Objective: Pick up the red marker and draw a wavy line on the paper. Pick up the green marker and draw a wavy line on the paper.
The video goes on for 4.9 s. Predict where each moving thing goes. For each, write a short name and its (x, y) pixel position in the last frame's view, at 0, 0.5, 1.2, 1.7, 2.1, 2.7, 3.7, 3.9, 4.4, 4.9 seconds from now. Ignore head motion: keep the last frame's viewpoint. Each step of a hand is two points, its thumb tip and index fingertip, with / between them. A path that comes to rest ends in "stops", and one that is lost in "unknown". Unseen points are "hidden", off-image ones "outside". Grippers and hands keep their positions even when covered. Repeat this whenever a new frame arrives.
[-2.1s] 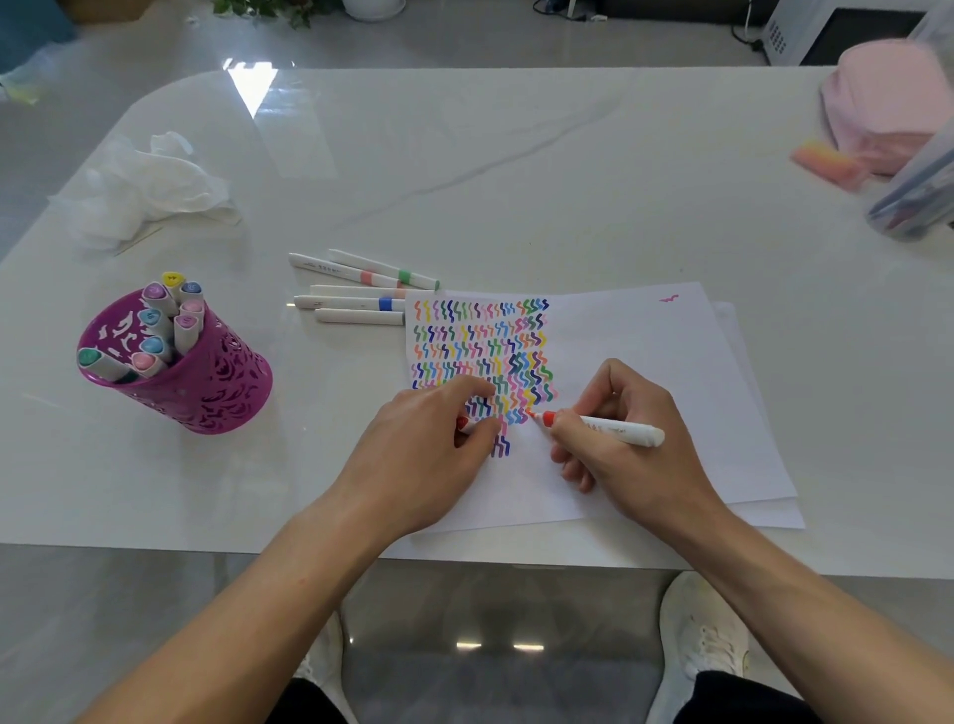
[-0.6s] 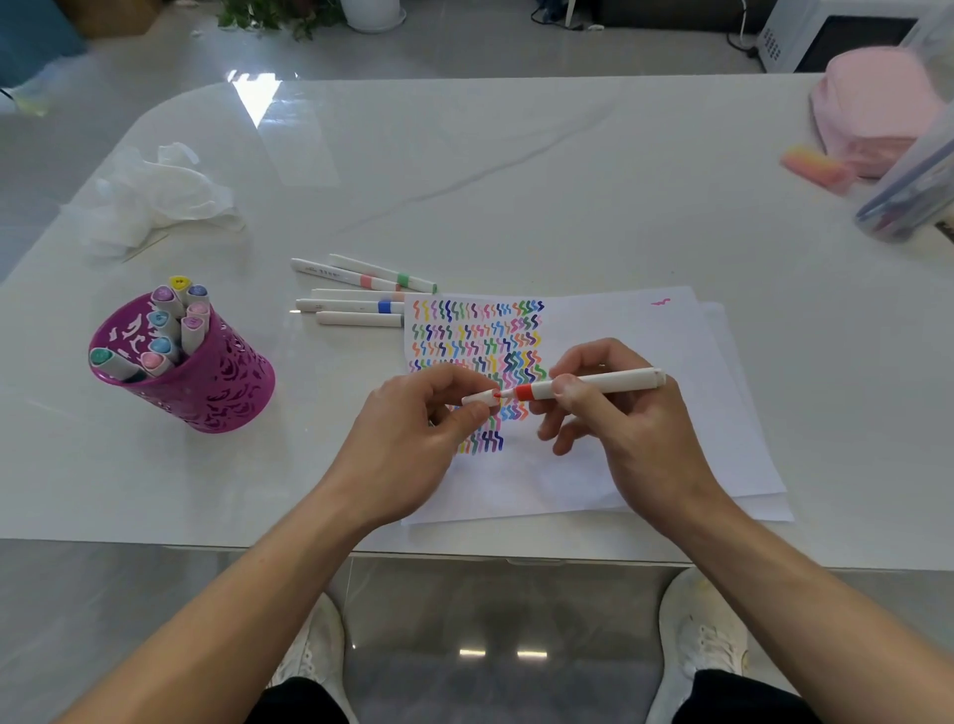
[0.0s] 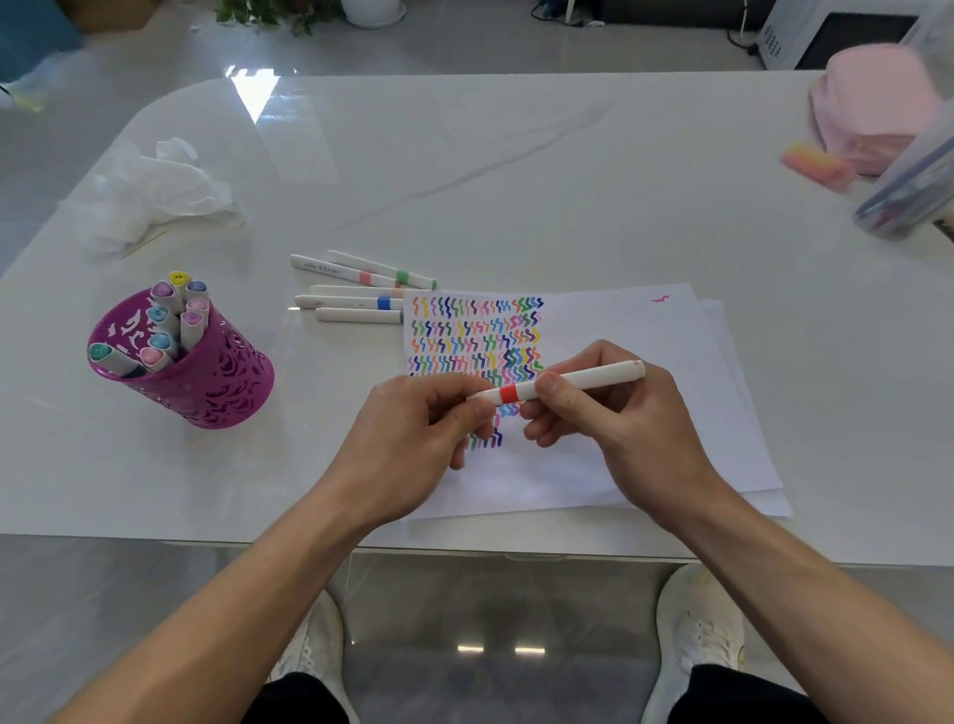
red marker: (560, 384) (560, 371) (389, 303) (102, 245) outside (127, 331) (141, 340) stops
green marker: (359, 315) (359, 315) (359, 315) (359, 315) (359, 315) (359, 315) (359, 315) (359, 315) (347, 308) (363, 351)
left hand: (486, 394)/(496, 409) (484, 380)/(498, 374) (400, 305)/(396, 252) (19, 200)/(30, 134) outside (126, 325)/(141, 305) (250, 352)/(239, 309) (329, 375)/(333, 351) (385, 349)/(386, 294) (370, 345)/(365, 348)
right hand: (547, 379)/(548, 388) (558, 372)/(547, 373) (562, 403)/(560, 406) stops

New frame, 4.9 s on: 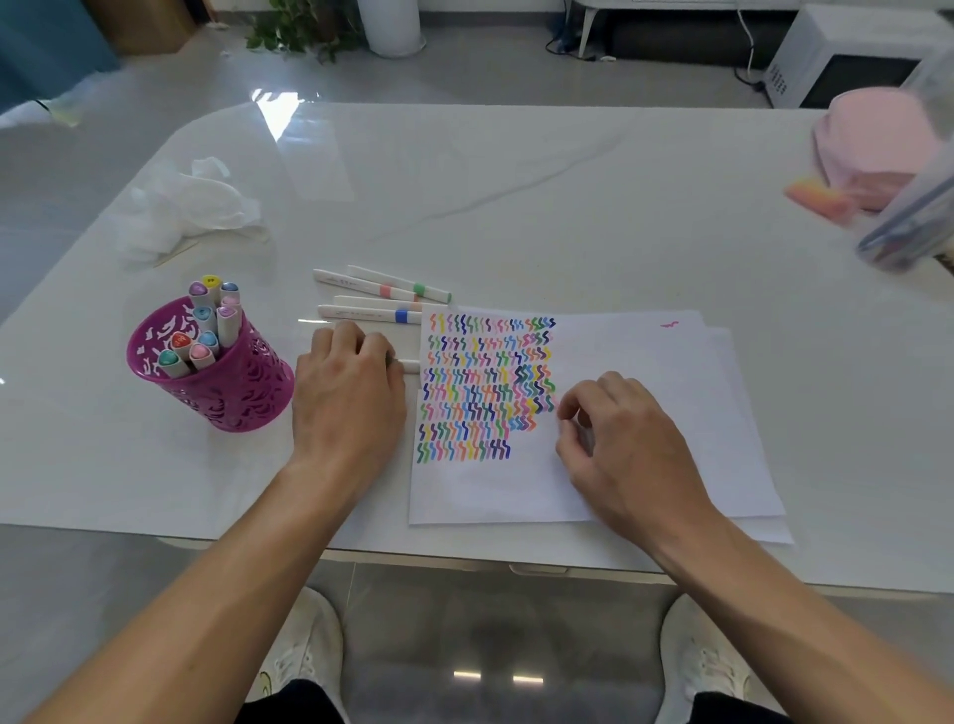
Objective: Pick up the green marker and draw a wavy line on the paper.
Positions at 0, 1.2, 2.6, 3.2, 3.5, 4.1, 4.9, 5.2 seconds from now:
green marker: (380, 363) (501, 396) (560, 430) (561, 438) (589, 424) (585, 419) (607, 430) (603, 431)
left hand: (388, 357)/(383, 360) (493, 364)/(506, 347) (520, 414)/(533, 416) (518, 416)/(533, 414) (503, 399)/(515, 406) (492, 413)/(487, 412) stops
right hand: (568, 424)/(567, 420) (515, 411)/(526, 397) (531, 432)/(526, 408) (524, 433)/(549, 448) (541, 413)/(557, 411) (549, 408)/(563, 398) (567, 412)/(594, 426) (562, 412)/(588, 428)

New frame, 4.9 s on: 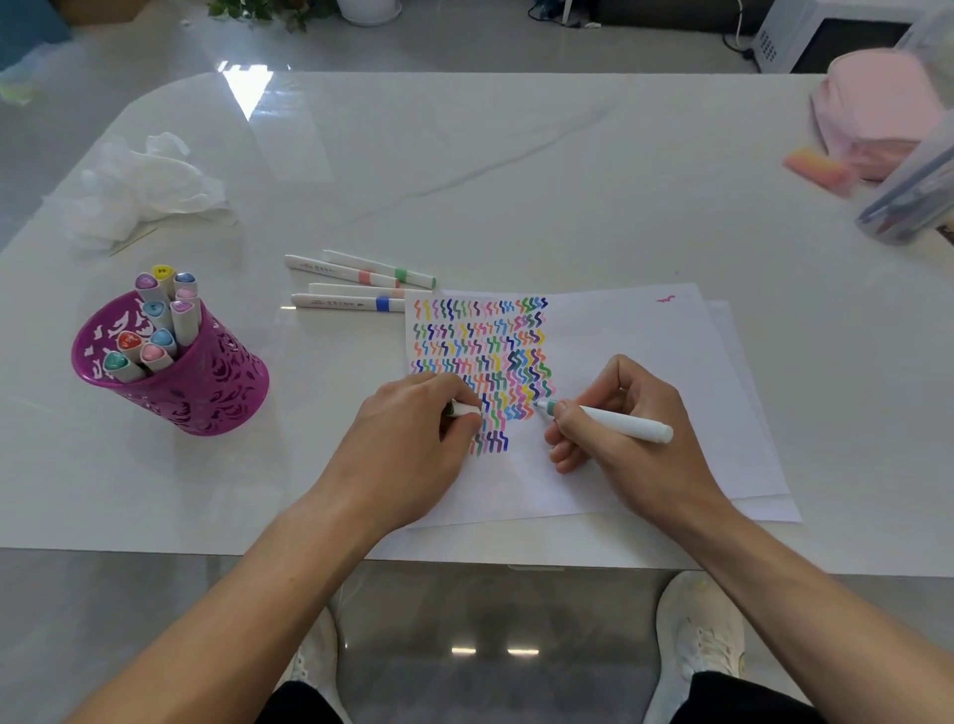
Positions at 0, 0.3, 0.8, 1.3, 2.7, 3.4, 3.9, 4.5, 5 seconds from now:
green marker: (605, 421) (601, 422) (603, 423) (629, 405) (570, 382) (560, 381) (477, 342) (264, 272) (59, 261)
left hand: (479, 405)/(478, 399) (482, 408)/(478, 400) (479, 407)/(476, 403) (477, 406)/(477, 405) (503, 408)/(522, 400) (500, 405)/(507, 390) (435, 340)/(440, 320) (207, 256)/(162, 194) outside
right hand: (563, 403)/(591, 417) (557, 402)/(585, 419) (554, 410)/(589, 423) (581, 386)/(604, 400) (562, 377)/(552, 386) (560, 381)/(543, 381) (543, 399)/(561, 381) (538, 425)/(537, 410) (535, 425)/(532, 418)

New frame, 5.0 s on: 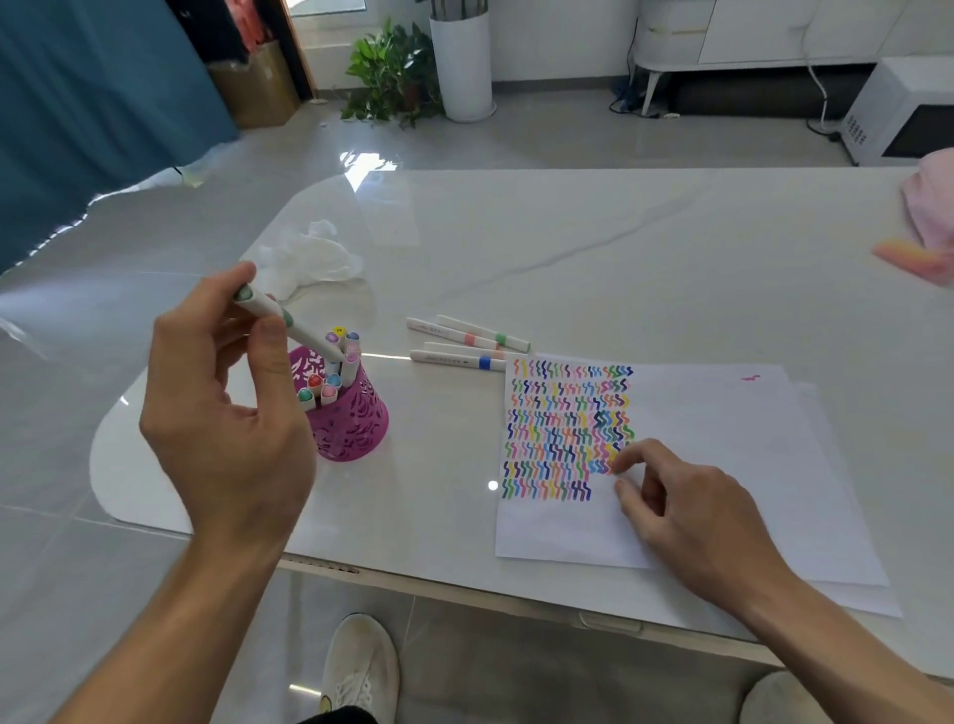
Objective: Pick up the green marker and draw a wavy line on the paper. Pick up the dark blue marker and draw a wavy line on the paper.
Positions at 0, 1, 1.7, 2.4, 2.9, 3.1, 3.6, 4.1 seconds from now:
green marker: (291, 324) hidden hidden (320, 365) stops
dark blue marker: (458, 360) (458, 360) (458, 360) (451, 357) (441, 374) (441, 383) (513, 358) (588, 425)
left hand: (264, 313)/(241, 269) (295, 348)/(307, 327) (399, 381)/(408, 348) (502, 388)/(503, 343) (473, 396)/(482, 374) (476, 395)/(481, 390) (523, 362)/(528, 352) (573, 379)/(578, 354)
right hand: (620, 483)/(618, 476) (618, 481)/(616, 475) (619, 481)/(616, 475) (619, 478)/(614, 469) (632, 472)/(627, 462) (634, 470)/(628, 463) (637, 474)/(638, 465) (648, 466)/(647, 445)

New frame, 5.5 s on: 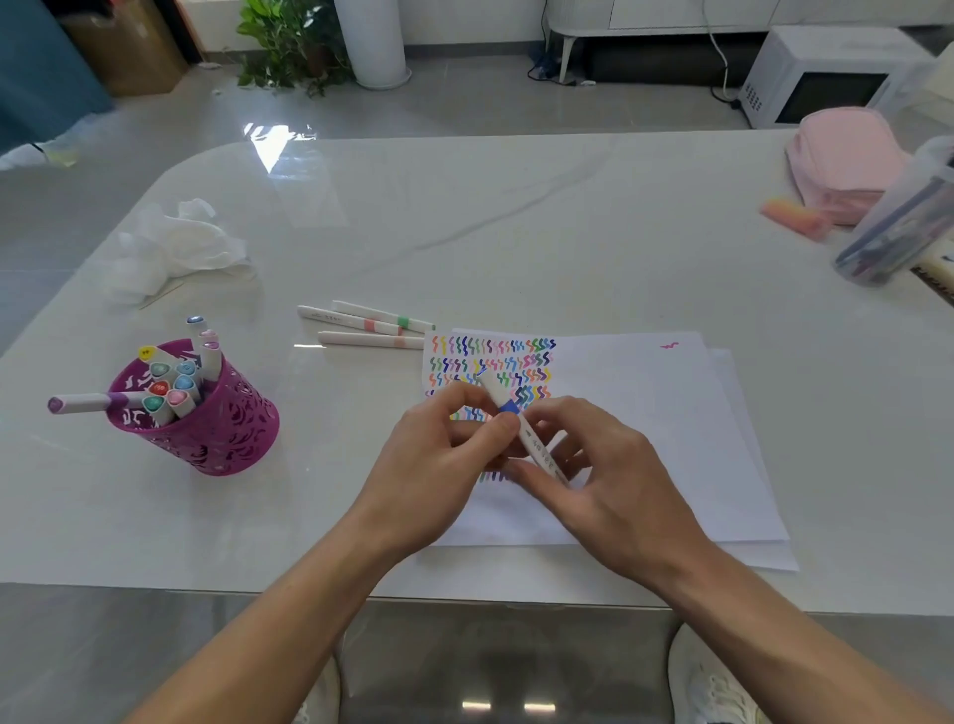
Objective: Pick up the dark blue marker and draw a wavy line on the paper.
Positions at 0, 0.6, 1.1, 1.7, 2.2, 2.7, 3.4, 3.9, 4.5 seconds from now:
dark blue marker: (528, 434) (556, 452) (555, 463) (550, 479) (556, 485) (552, 481) (550, 489) (562, 488) (589, 421)
left hand: (509, 416)/(507, 419) (515, 431)/(517, 436) (512, 446)/(526, 445) (510, 462)/(519, 460) (511, 459)/(516, 458) (515, 446)/(524, 473) (526, 450)/(535, 481) (519, 442)/(525, 475) (500, 432)/(496, 452)
right hand: (503, 465)/(516, 426) (516, 457)/(524, 443) (523, 463)/(522, 460) (522, 470)/(529, 477) (521, 475)/(567, 498) (518, 480)/(559, 494) (517, 486)/(559, 500) (518, 475)/(582, 503) (587, 434)/(574, 429)

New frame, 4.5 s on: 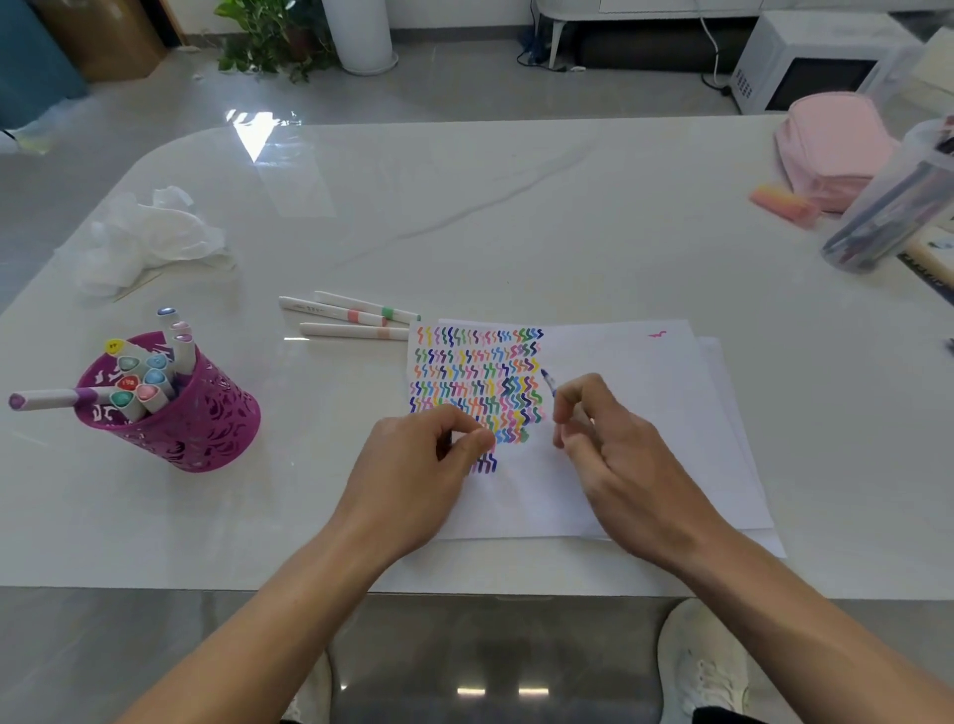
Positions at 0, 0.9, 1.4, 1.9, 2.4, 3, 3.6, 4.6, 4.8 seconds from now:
dark blue marker: (575, 412) (600, 445) (592, 448) (595, 448) (622, 431) (599, 435) (596, 436) (563, 418) (563, 416)
left hand: (486, 424)/(482, 444) (486, 433)/(480, 442) (488, 433)/(481, 437) (488, 430)/(480, 439) (487, 435)/(479, 440) (496, 436)/(495, 416) (506, 438)/(504, 417) (499, 437)/(512, 430) (497, 435)/(511, 435)
right hand: (574, 425)/(561, 420) (562, 433)/(578, 442) (557, 434)/(573, 445) (556, 439)/(580, 450) (578, 414)/(599, 425) (552, 421)/(571, 428) (549, 425)/(570, 430) (568, 397)/(550, 416) (565, 396)/(545, 413)

